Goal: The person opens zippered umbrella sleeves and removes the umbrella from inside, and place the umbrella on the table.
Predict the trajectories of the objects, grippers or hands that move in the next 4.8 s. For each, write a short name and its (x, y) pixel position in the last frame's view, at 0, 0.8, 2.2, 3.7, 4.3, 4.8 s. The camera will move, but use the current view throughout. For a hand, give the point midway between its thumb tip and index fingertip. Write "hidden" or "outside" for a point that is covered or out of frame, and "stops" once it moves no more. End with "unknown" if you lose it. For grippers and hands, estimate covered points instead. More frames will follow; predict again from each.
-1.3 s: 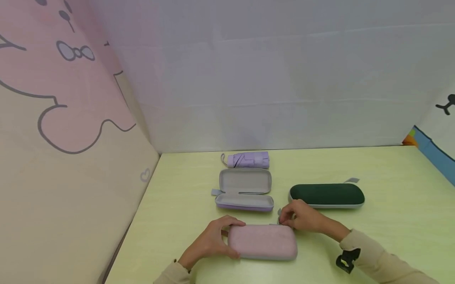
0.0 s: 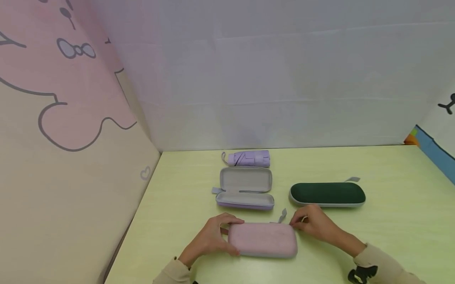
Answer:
right hand: (290, 226) (293, 229) (300, 245) (300, 259) (297, 263) (296, 266)

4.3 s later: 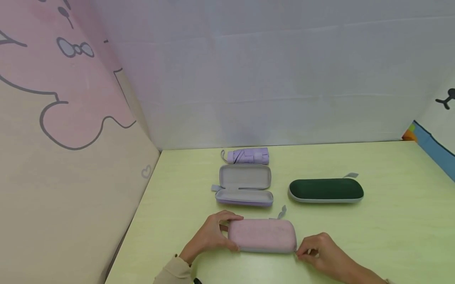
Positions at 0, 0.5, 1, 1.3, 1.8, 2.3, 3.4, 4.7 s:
right hand: (295, 258) (294, 261) (291, 262) (288, 263) (283, 262) (279, 262) (270, 261) (260, 260)

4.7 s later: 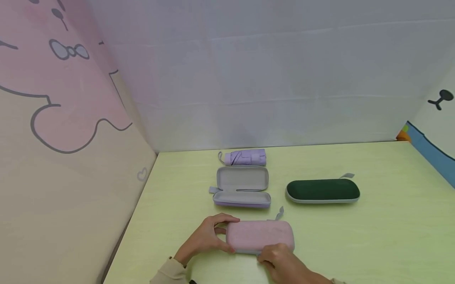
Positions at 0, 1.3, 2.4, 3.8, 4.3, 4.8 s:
pink zippered umbrella case: (259, 237) (260, 236) (260, 237) (264, 239) (265, 243) (270, 249)
right hand: (258, 263) (248, 262) (237, 262) (251, 276) outside outside

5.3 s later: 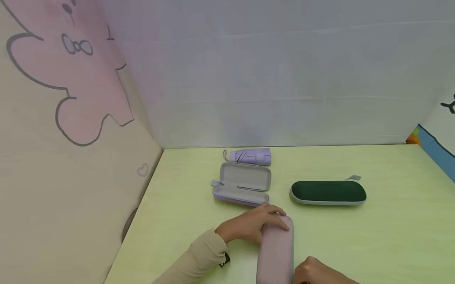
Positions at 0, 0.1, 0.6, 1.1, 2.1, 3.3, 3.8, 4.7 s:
pink zippered umbrella case: (276, 252) (278, 252) (286, 253) (291, 254) (283, 242) (273, 232) (271, 229) (271, 228)
left hand: (275, 236) (274, 234) (274, 234) (274, 234) (262, 233) (252, 228) stops
right hand: outside outside outside (323, 277) (313, 236) (304, 223) (307, 225) (308, 231)

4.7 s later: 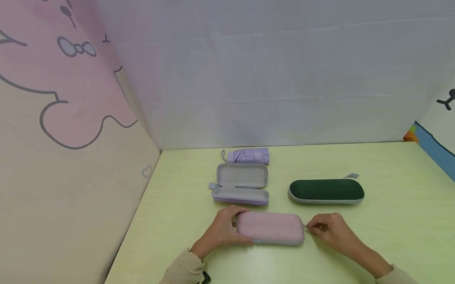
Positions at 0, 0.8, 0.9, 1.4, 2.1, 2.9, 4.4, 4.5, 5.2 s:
right hand: (307, 229) (309, 237) (309, 238) (309, 241) (307, 245) (307, 248) (294, 251) (293, 251) (286, 251)

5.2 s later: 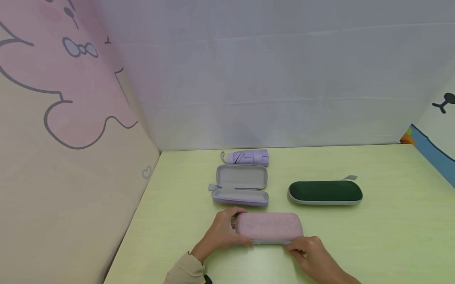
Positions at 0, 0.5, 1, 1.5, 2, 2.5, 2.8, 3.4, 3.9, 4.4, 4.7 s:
pink zippered umbrella case: (269, 228) (269, 228) (268, 227) (268, 228) (261, 229) (259, 226) (258, 225) (258, 230) (259, 234) (259, 244) (259, 245)
left hand: (249, 228) (250, 228) (250, 228) (249, 229) (243, 228) (239, 227) (239, 225) (232, 220) (234, 232) (234, 248) (236, 250)
right hand: (286, 252) (278, 251) (273, 251) (262, 251) (256, 251) (256, 249) (262, 239) (278, 213) (281, 213) (278, 227) (275, 231)

